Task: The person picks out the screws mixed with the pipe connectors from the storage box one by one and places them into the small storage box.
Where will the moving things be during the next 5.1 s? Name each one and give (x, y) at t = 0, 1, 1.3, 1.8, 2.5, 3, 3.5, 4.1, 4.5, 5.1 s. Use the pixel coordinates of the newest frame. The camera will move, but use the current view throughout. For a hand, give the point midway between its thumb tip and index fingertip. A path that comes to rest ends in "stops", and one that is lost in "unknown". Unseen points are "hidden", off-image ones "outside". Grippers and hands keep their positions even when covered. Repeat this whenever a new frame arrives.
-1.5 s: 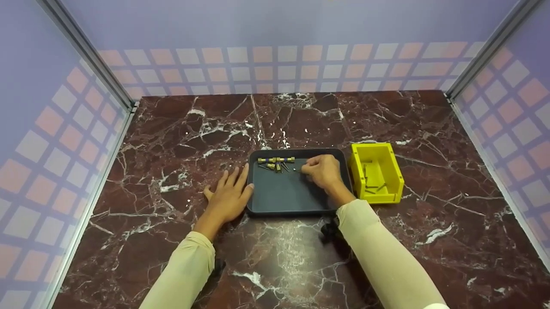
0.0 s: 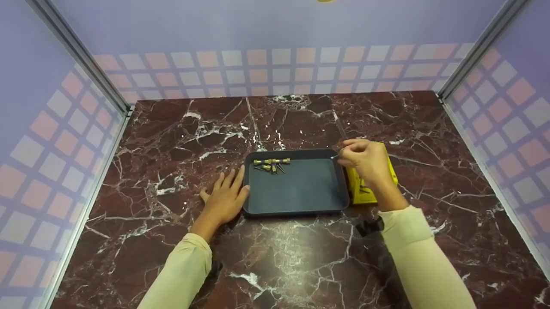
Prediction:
small dark screw: (334, 156) (366, 163) hidden hidden hidden hidden hidden hidden hidden hidden
right hand: (339, 150) (366, 156) (365, 156) (365, 154) (345, 148) (314, 150) (295, 153) (284, 154) (281, 159) (279, 162)

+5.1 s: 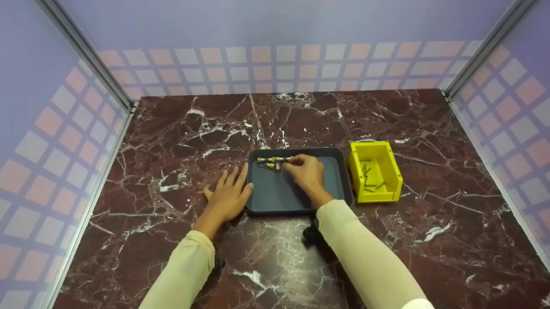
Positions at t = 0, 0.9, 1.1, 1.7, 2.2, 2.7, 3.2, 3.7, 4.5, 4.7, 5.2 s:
small dark screw: (286, 167) (286, 168) (286, 168) (291, 163) (303, 155) (339, 150) (371, 152) (375, 155) hidden hidden hidden
right hand: (283, 160) (284, 169) (284, 169) (292, 164) (305, 157) (340, 150) (370, 152) (374, 154) (375, 156) (375, 156) (369, 156)

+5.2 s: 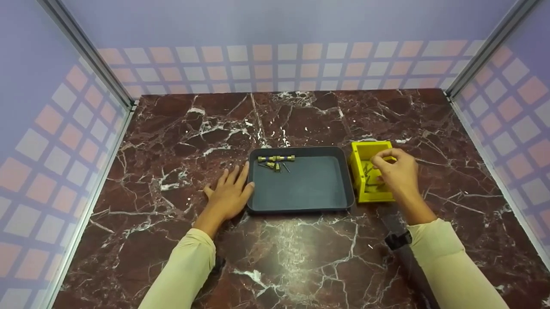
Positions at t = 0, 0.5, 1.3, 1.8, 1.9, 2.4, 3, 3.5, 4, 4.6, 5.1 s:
right hand: (370, 155) (350, 155) (321, 163) (312, 164) (309, 163) (298, 163) (288, 161) (286, 161) (284, 163) (285, 168) (289, 169)

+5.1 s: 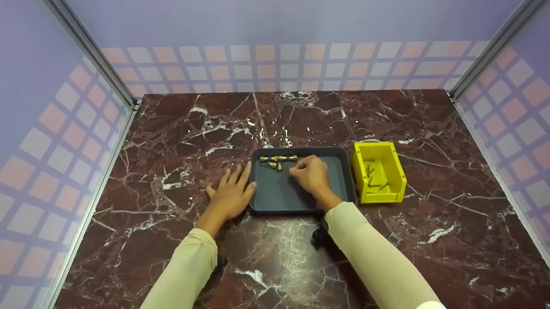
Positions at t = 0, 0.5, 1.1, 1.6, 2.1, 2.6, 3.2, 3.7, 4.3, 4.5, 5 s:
small dark screw: (290, 168) (298, 165) (314, 155) (349, 150) (375, 150) (383, 151) (384, 153) (383, 155) (382, 155) hidden hidden
right hand: (291, 169) (299, 166) (315, 155) (349, 152) (374, 151) (382, 152) (383, 154) (382, 154) (382, 155) (382, 154) (378, 153)

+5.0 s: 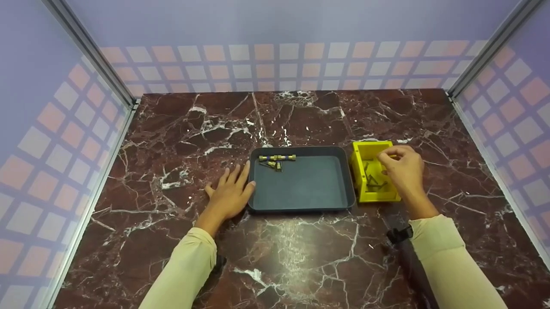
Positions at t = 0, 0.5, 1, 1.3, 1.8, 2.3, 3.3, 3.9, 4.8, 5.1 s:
small dark screw: (282, 165) (282, 165) (282, 165) (282, 165) (282, 165) (282, 165) (281, 167) (285, 164) (321, 152) (353, 146)
right hand: (376, 152) (351, 144) (313, 141) (294, 148) (284, 157) (282, 162) (282, 167) (287, 165) (323, 152) (354, 146)

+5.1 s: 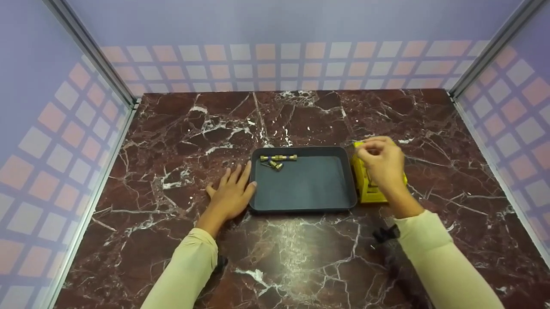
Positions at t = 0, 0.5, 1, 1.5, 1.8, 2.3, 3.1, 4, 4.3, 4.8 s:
small dark screw: (355, 147) (370, 152) hidden hidden hidden hidden hidden hidden hidden hidden
right hand: (356, 147) (372, 153) (374, 156) (375, 156) (371, 156) (351, 152) (294, 157) (266, 162) (264, 162) (261, 162)

